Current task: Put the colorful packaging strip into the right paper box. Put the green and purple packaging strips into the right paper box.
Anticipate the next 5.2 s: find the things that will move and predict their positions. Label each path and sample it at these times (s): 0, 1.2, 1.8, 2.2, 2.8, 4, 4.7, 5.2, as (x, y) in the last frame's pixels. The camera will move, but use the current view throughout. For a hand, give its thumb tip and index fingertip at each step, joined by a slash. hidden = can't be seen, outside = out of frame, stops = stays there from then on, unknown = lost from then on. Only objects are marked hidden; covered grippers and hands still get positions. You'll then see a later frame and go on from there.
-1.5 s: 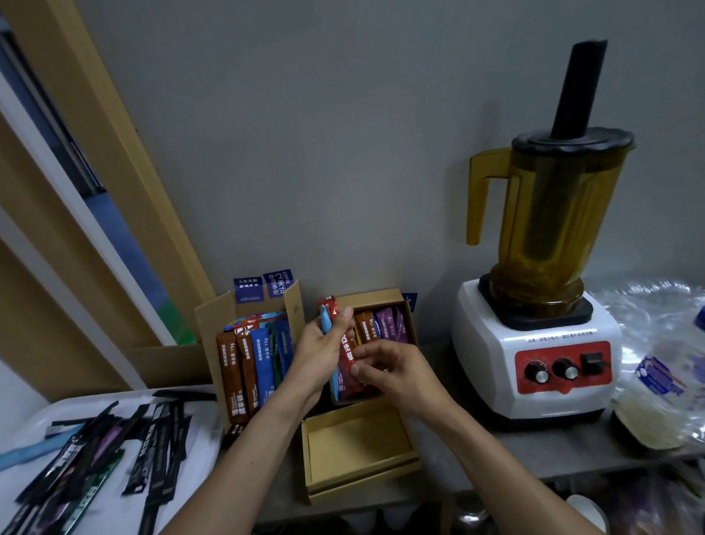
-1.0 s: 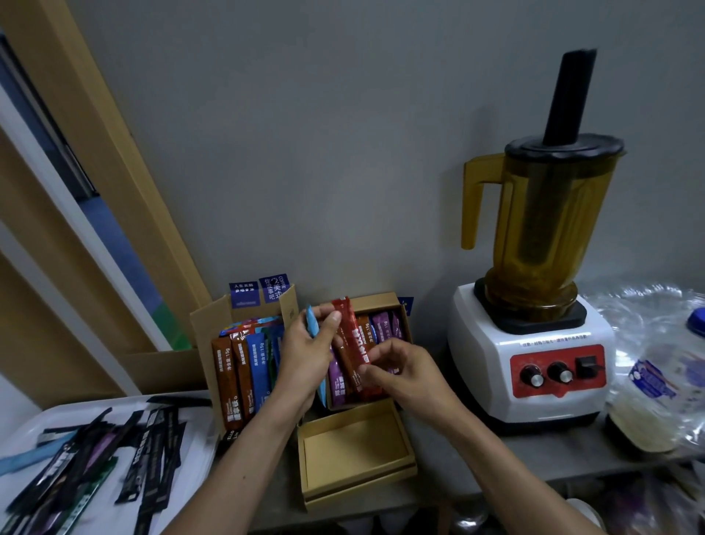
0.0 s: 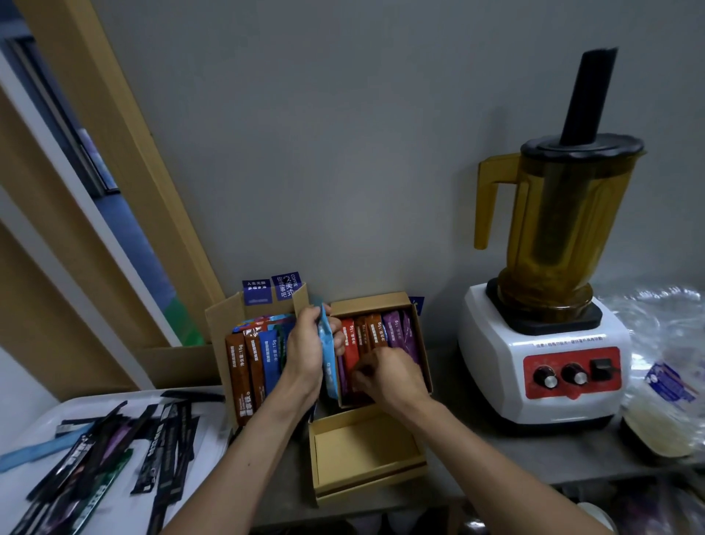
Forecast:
light blue sachet: (328, 351) (396, 337) (390, 339) (389, 345) stops
light blue sachet: (42, 449) (42, 449) (42, 449) (42, 449) (45, 447) (45, 473) (97, 442) (38, 394)
green sachet: (101, 490) (101, 490) (101, 490) (101, 490) (84, 523) (152, 419) (153, 366) (155, 406)
purple sachet: (115, 441) (115, 441) (115, 441) (115, 441) (115, 441) (115, 441) (112, 468) (80, 415)
wide black sachet with white lettering: hidden hidden hidden hidden hidden (141, 459) (139, 379) (115, 414)
left hand: (320, 305)/(335, 316) (396, 337)/(383, 325) (386, 356)/(388, 346) (275, 391)/(267, 393) (9, 467)/(36, 432) (37, 495)/(26, 496) (100, 462)/(68, 466) (63, 396)/(57, 399)
right hand: (353, 372)/(352, 362) (393, 371)/(393, 349) (393, 366)/(390, 340) (295, 382)/(296, 371) (112, 482)/(92, 478) (127, 440)/(171, 422) (131, 388)/(146, 393) (114, 430)/(127, 421)

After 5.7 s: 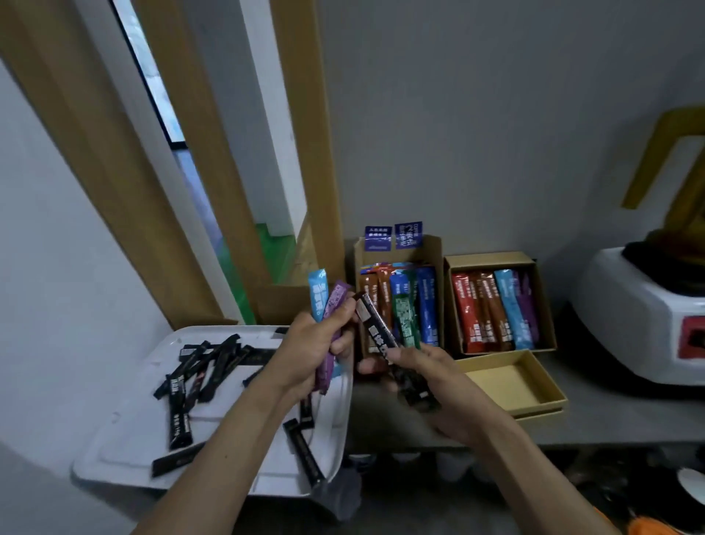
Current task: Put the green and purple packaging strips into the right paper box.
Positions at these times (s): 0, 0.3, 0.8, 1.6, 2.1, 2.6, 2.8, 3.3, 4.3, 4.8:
light blue sachet: (319, 303) (427, 280) (492, 259) (491, 290) (463, 275) (519, 254) (531, 251) (500, 249) (514, 282) (532, 263)
green sachet: (431, 334) (547, 334) (600, 309) (618, 256) (526, 284) (640, 292) (664, 295) (648, 284) (665, 269) (665, 269)
purple sachet: (331, 331) (408, 311) (464, 291) (475, 309) (470, 321) (527, 285) (544, 279) (527, 273) (586, 280) (648, 275)
wide black sachet with white lettering: (383, 340) (464, 324) (507, 318) (531, 293) (473, 320) (488, 325) stops
left hand: (354, 301)/(355, 314) (437, 275)/(435, 293) (479, 269)/(474, 294) (490, 308)/(478, 323) (447, 292)/(455, 300) (520, 264)/(504, 277) (522, 262)/(510, 282) (493, 254)/(481, 270) (495, 265)/(496, 260) (516, 259)/(515, 254)
right hand: (383, 354)/(369, 353) (481, 363)/(477, 355) (522, 339)/(514, 330) (537, 281)/(535, 280) (475, 305)/(492, 292) (541, 321)/(526, 301) (550, 333)/(541, 316) (561, 315)/(538, 306) (521, 297)/(514, 307) (539, 330)/(553, 324)

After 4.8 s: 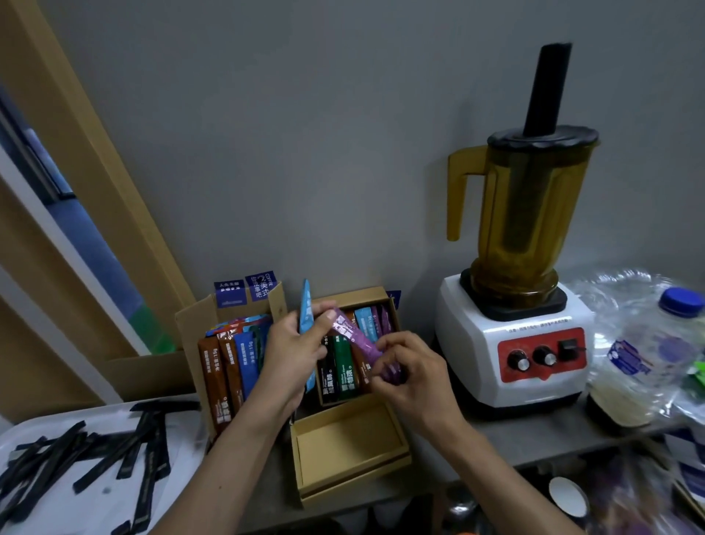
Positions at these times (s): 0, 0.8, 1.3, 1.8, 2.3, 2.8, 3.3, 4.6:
light blue sachet: (306, 325) (308, 331) (332, 344) (362, 328) (364, 339) (373, 327) (373, 324) (387, 343)
left hand: (331, 310)/(335, 303) (319, 324)/(325, 330) (319, 326)/(327, 314) (333, 298)/(348, 295) (328, 297)/(341, 294) (376, 363)/(364, 345) (363, 360)/(359, 332) (245, 420)/(257, 382)
right hand: (368, 378)/(374, 371) (367, 314)/(369, 313) (362, 351)/(359, 342) (371, 372)/(388, 370) (383, 376)/(390, 362) (380, 322)/(387, 314) (369, 360)/(367, 339) (253, 419)/(249, 382)

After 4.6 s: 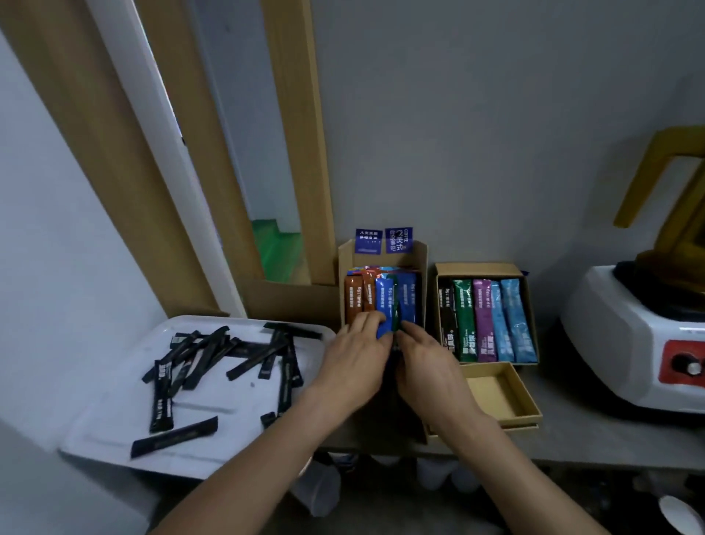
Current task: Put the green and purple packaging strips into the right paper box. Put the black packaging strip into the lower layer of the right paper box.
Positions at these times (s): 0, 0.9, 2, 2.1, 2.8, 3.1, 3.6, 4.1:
wide black sachet with white lettering: (162, 395) (162, 395) hidden hidden (189, 352) (187, 339) (205, 331) (199, 333)
bunch of slim black sachets: (198, 355) (198, 355) (173, 349) (182, 342) (191, 356) (188, 346) (204, 343) (199, 345)
bunch of slim black sachets: (278, 356) (278, 356) (280, 335) (278, 330) (265, 344) (277, 328) (250, 329) (237, 350)
left hand: (381, 356)/(392, 326) (184, 453)/(190, 432) (142, 352)/(142, 362) (148, 348)/(148, 347) (169, 367)/(168, 361) (171, 353)/(166, 351) (196, 344)/(202, 327) (176, 357)/(173, 351)
right hand: (395, 356)/(390, 323) (253, 416)/(263, 404) (278, 341)/(294, 351) (260, 330)/(290, 344) (253, 356)/(265, 343) (275, 331)/(283, 321) (245, 330)/(249, 327) (207, 375)/(241, 354)

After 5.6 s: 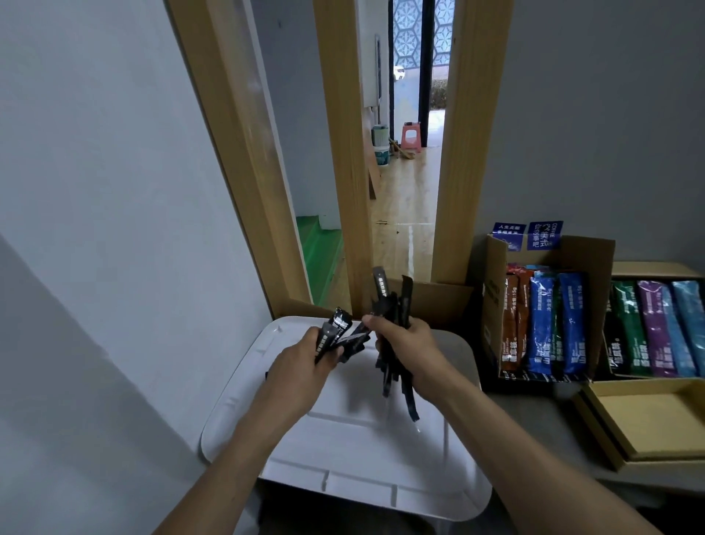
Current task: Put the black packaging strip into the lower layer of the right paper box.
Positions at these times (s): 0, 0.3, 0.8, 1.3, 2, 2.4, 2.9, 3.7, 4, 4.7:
wide black sachet with white lettering: (333, 331) (333, 335) (338, 342) (351, 338) (371, 315) (383, 313) (457, 330) outside outside outside
bunch of slim black sachets: (339, 342) (341, 347) (343, 348) (350, 353) (312, 329) (326, 309) (392, 278) (693, 274) (666, 270) (692, 317)
bunch of slim black sachets: (394, 336) (401, 324) (392, 339) (407, 337) (434, 335) (451, 354) (523, 346) outside outside outside
left hand: (338, 344)/(329, 344) (338, 348)/(329, 344) (350, 349)/(345, 356) (357, 352)/(349, 339) (330, 330)/(333, 333) (345, 288)/(339, 316) (434, 286)/(408, 289) outside (703, 285)/(676, 285) outside
right hand: (364, 319)/(372, 330) (377, 317)/(381, 327) (360, 348)/(369, 349) (371, 330)/(380, 342) (408, 310)/(412, 331) (418, 340)/(426, 360) (496, 331)/(494, 338) outside outside outside

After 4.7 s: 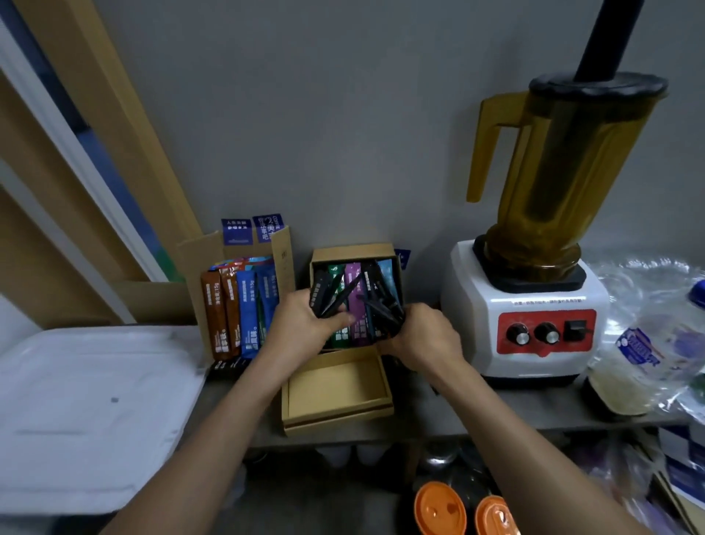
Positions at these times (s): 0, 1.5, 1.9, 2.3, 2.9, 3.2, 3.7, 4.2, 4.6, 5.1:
bunch of slim black sachets: (331, 298) (338, 321) (340, 317) (336, 317) (335, 318) (306, 312) (296, 315) (302, 318) (297, 317) (293, 315)
bunch of slim black sachets: (384, 309) (364, 303) (355, 306) (352, 303) (353, 308) hidden hidden hidden hidden hidden
slim black sachet: hidden hidden hidden hidden (395, 251) (387, 254) (347, 400) (343, 409) stops
slim black sachet: hidden hidden hidden hidden (410, 279) (414, 282) (363, 367) (348, 381) (377, 359) (362, 354)
left hand: (352, 316)/(344, 313) (357, 357)/(352, 318) (347, 348)/(350, 331) (339, 339)/(337, 323) (328, 350)/(328, 337) (310, 334)/(306, 324) (300, 335)/(297, 328) (303, 341)/(303, 337) (299, 339)/(299, 331) (298, 337)/(298, 330)
right hand: (373, 342)/(390, 324) (347, 289)/(342, 292) (343, 280)/(335, 284) (346, 284)/(347, 287) (385, 258)/(368, 262) (386, 264)/(383, 270) (359, 397)/(364, 378) (347, 396)/(341, 377) (365, 357)/(351, 352) (353, 343)/(345, 342)

